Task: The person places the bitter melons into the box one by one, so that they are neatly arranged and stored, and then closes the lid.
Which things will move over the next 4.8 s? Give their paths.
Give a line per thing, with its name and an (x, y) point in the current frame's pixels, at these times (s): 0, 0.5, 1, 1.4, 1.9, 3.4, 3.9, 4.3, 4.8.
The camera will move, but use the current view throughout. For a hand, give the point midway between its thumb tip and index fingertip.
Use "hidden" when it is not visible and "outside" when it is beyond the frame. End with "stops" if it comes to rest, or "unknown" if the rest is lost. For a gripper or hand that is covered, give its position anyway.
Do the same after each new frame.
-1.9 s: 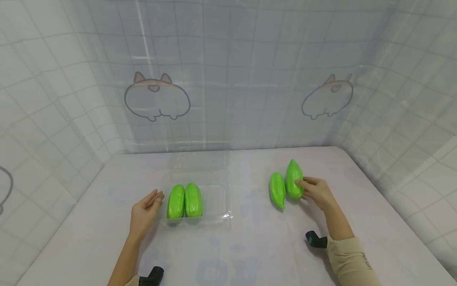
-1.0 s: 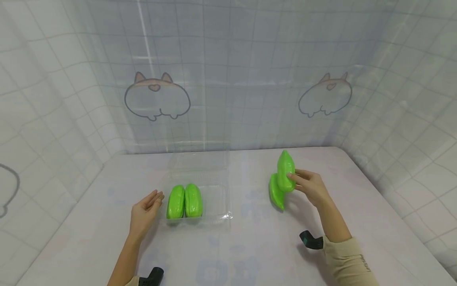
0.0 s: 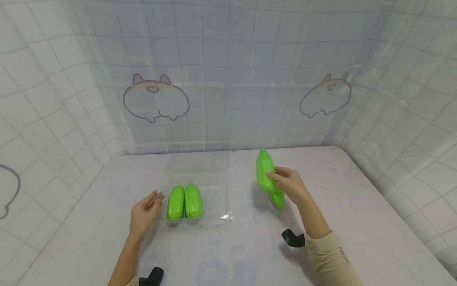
green bitter melon: (265, 170) (254, 171) (241, 174) (231, 177) (218, 178) (205, 194) (205, 197) (206, 198) (210, 198)
right hand: (264, 171) (253, 172) (240, 175) (228, 177) (215, 179) (198, 199) (201, 201) (200, 201) (204, 189)

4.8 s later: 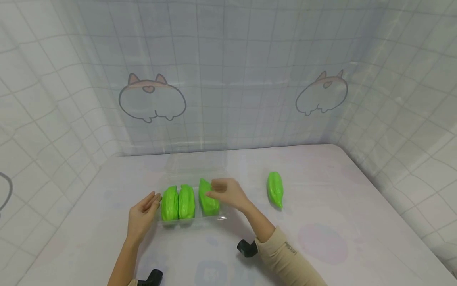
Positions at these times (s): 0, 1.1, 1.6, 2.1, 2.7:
green bitter melon: (275, 190) (275, 190) (275, 190) (273, 190) (265, 183)
right hand: (202, 189) (257, 171) (279, 175) (273, 185) (263, 178)

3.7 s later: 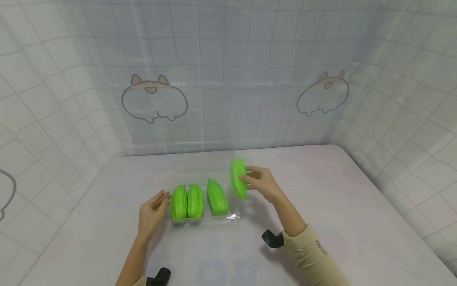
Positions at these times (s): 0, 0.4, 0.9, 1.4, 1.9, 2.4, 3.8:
green bitter melon: (239, 177) (232, 179) (225, 180) (227, 182) (226, 184) (226, 191) (228, 195)
right hand: (236, 174) (229, 174) (223, 177) (224, 177) (223, 178) (222, 185) (231, 170)

